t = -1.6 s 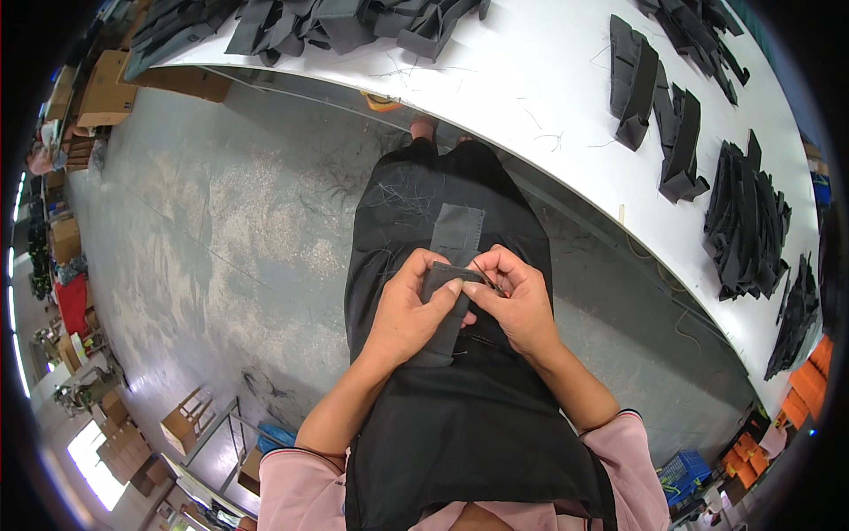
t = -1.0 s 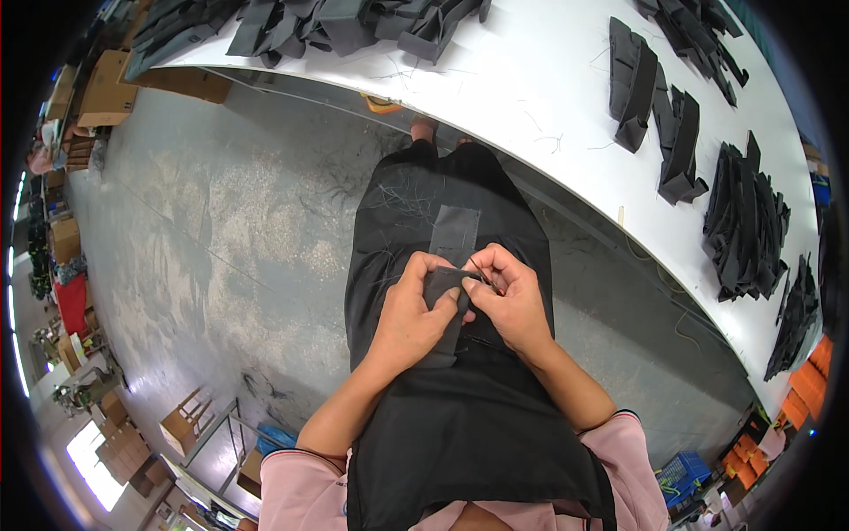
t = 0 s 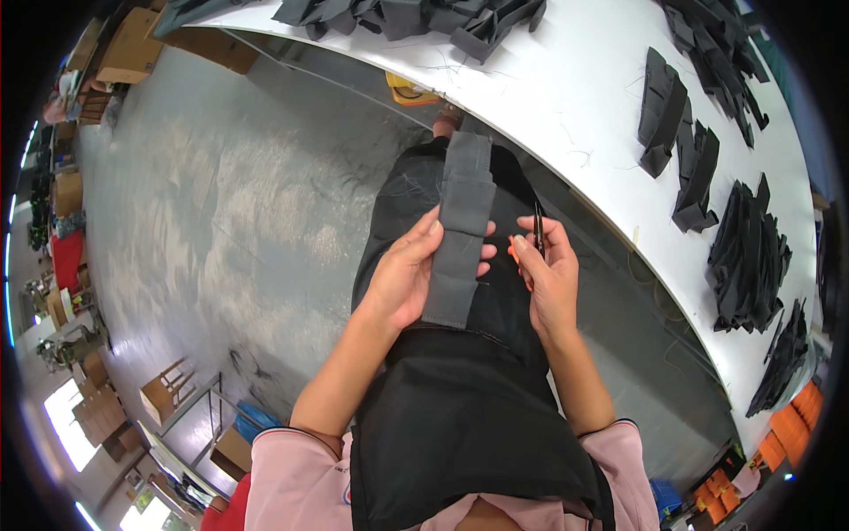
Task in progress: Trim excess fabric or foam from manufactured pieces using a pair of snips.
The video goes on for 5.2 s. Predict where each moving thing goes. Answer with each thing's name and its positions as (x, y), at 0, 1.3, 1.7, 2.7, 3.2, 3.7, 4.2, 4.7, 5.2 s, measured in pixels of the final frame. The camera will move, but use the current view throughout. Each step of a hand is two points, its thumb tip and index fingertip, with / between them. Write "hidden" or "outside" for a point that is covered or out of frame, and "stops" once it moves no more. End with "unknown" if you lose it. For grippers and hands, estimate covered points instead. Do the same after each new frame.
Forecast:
black thread snips with orange cord: (537, 232) (515, 206) (526, 217) (518, 237) (518, 221) (538, 247) (522, 240) (566, 227) (656, 193)
dark gray stitched fabric strap: (462, 231) (469, 198) (478, 205) (461, 213) (464, 225) (446, 227) (459, 209) (515, 195) (604, 149)
left hand: (442, 219)/(466, 203) (457, 261)/(430, 195) (459, 265)/(430, 189) (439, 261)/(427, 192) (441, 255)/(435, 201) (423, 222)/(450, 209) (438, 216)/(457, 188) (493, 196)/(503, 167) (466, 207)/(470, 190)
right hand: (519, 236)/(523, 219) (495, 220)/(488, 206) (502, 225)/(508, 208) (487, 246)/(489, 217) (490, 235)/(500, 235) (509, 238)/(492, 250) (487, 243)/(490, 255) (525, 233)/(537, 238) (615, 190)/(621, 195)

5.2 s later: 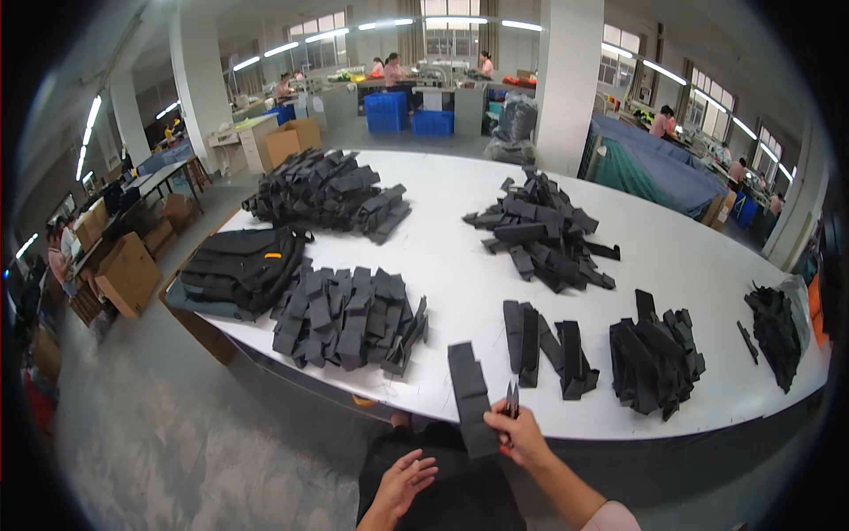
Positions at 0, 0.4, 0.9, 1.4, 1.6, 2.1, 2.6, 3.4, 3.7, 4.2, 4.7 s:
black thread snips with orange cord: (512, 402) (518, 375) (500, 396) (508, 402) (507, 385) (518, 364) (542, 373) (547, 377) (531, 371) (510, 302) (525, 333)
dark gray stitched fabric strap: (471, 400) (483, 370) (464, 394) (474, 393) (477, 373) (488, 347) (517, 351) (524, 354) (505, 360) (484, 297) (473, 284)
left hand: (417, 462)/(419, 453) (409, 490)/(405, 481) (424, 455)/(427, 450) (436, 445)/(431, 430) (417, 467)/(416, 452) (500, 424)/(501, 429) (657, 379)/(655, 391) (699, 390)/(693, 429) (597, 385)/(609, 397) (446, 336)/(455, 343) (410, 370)/(447, 355)
right hand: (485, 416)/(493, 416) (493, 378)/(501, 381) (476, 407)/(482, 407) (483, 407)/(489, 410) (485, 388)/(489, 389) (499, 359)/(500, 363) (524, 364)/(525, 369) (530, 370)/(528, 377) (515, 363)/(513, 370) (493, 299)/(493, 304) (513, 337)/(524, 330)

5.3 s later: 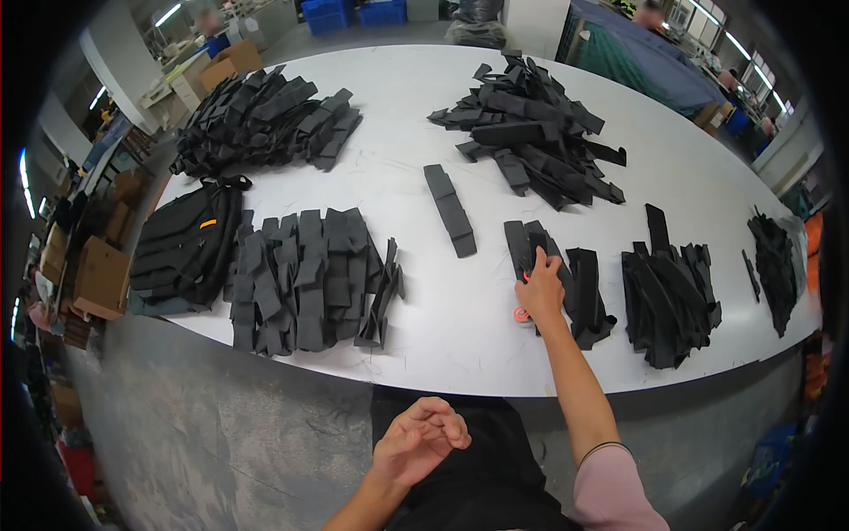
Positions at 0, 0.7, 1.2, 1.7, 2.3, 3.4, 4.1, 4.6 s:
black thread snips with orange cord: (532, 273) (566, 253) (529, 375) (510, 418) (461, 413) (465, 396) (473, 427) (449, 470)
dark gray fabric strap with black band: (540, 252) (558, 260) (506, 375) (418, 433) (427, 416) (444, 433) (433, 475) (432, 488)
left hand: (410, 437)/(444, 406) (408, 462)/(430, 432) (501, 414)/(473, 363) (418, 435)/(425, 410) (435, 430)/(414, 414) (436, 433)/(433, 421) (408, 432)/(434, 449) (414, 442)/(437, 456)
right hand: (523, 283)/(542, 249) (545, 266)/(566, 249) (517, 377)/(502, 369) (490, 421)/(479, 421) (435, 434)/(448, 415) (463, 409)/(451, 397) (448, 440)/(456, 436) (458, 475)/(447, 462)

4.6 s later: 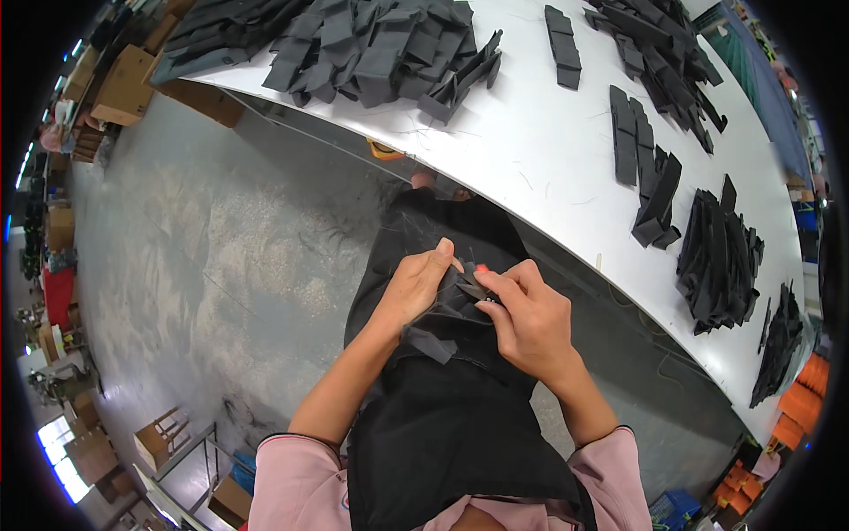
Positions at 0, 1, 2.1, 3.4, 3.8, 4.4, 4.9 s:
black thread snips with orange cord: (479, 292) (480, 289) (468, 313) (556, 280) (580, 293) (518, 302) (490, 295)
dark gray fabric strap with black band: (444, 312) (449, 316) (438, 328) (455, 313) (452, 310) (470, 272) (447, 249)
left hand: (447, 238)/(460, 276) (455, 243)/(465, 285) (458, 262)/(463, 298) (452, 262)/(456, 289) (450, 267)/(451, 287) (459, 308)/(461, 269) (457, 285)/(441, 247)
right hand: (484, 305)/(484, 278) (490, 301)/(486, 283) (499, 313)/(491, 311) (528, 276)/(529, 279) (555, 300)/(564, 311) (496, 287)/(495, 285) (496, 310)/(504, 285)

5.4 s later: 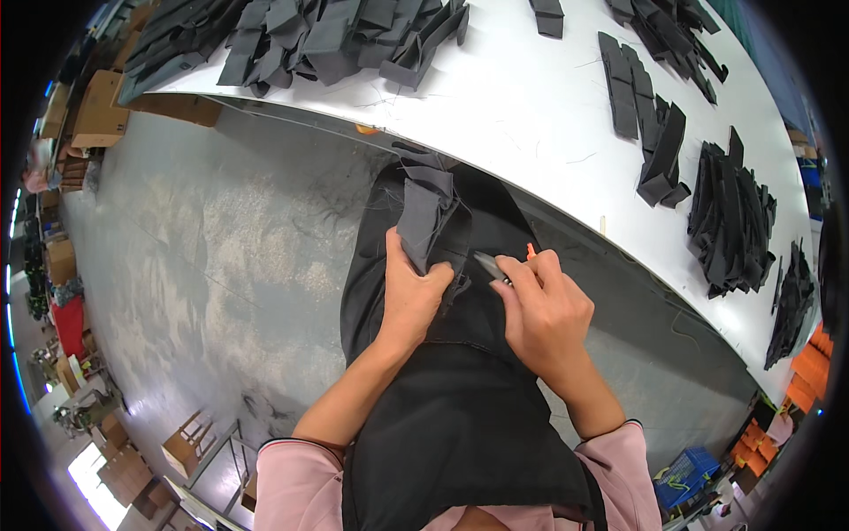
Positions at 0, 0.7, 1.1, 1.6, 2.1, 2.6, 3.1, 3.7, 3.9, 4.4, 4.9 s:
black thread snips with orange cord: (495, 269) (474, 239) (468, 310) (458, 318) (455, 317) (452, 276) (488, 277) (484, 271) (479, 264) (432, 295) (435, 297)
dark gray fabric strap with black band: (430, 223) (421, 225) (427, 233) (425, 232) (427, 233) (428, 229) (427, 229) (430, 234) (415, 238) (424, 247) (430, 247)
left hand: (446, 262)/(424, 224) (437, 227)/(449, 218) (400, 208)/(448, 199) (394, 213)/(444, 198) (400, 217)/(447, 202) (409, 231)/(454, 208) (407, 232)/(442, 213) (407, 230)/(437, 229) (397, 234)/(422, 237) (427, 251)/(428, 272) (432, 251)/(431, 272)
right hand: (505, 284)/(509, 265) (464, 250)/(475, 228) (462, 315)/(471, 297) (458, 324)/(463, 308) (456, 321)/(462, 306) (456, 282)/(462, 263) (490, 284)/(498, 269) (480, 276)/(489, 263) (473, 278)/(483, 261) (437, 299)/(440, 283) (442, 302)/(449, 289)

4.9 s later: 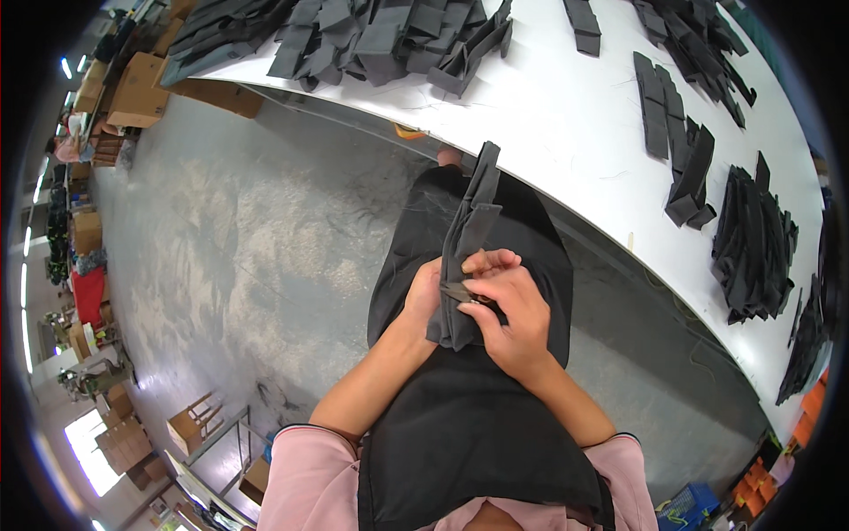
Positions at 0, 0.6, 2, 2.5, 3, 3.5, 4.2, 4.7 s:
black thread snips with orange cord: (467, 295) (510, 299) (513, 262) (527, 258) (569, 238) (550, 251) (558, 263) (547, 269)
dark gray fabric strap with black band: (466, 248) (463, 261) (482, 280) (485, 280) (497, 297) (490, 300) (488, 303) (493, 306)
left hand: (467, 252)/(465, 272) (440, 230)/(489, 227) (477, 254)/(497, 253) (482, 261)/(502, 254) (498, 262)/(523, 247) (499, 258)/(518, 240) (501, 268)/(523, 251) (504, 275)/(524, 263)
right hand: (473, 301)/(481, 288) (481, 309)/(483, 294) (518, 272)/(524, 250) (533, 265)/(537, 251) (541, 248)/(537, 240) (559, 262)/(560, 240) (564, 276)/(566, 253) (557, 279)/(550, 266)

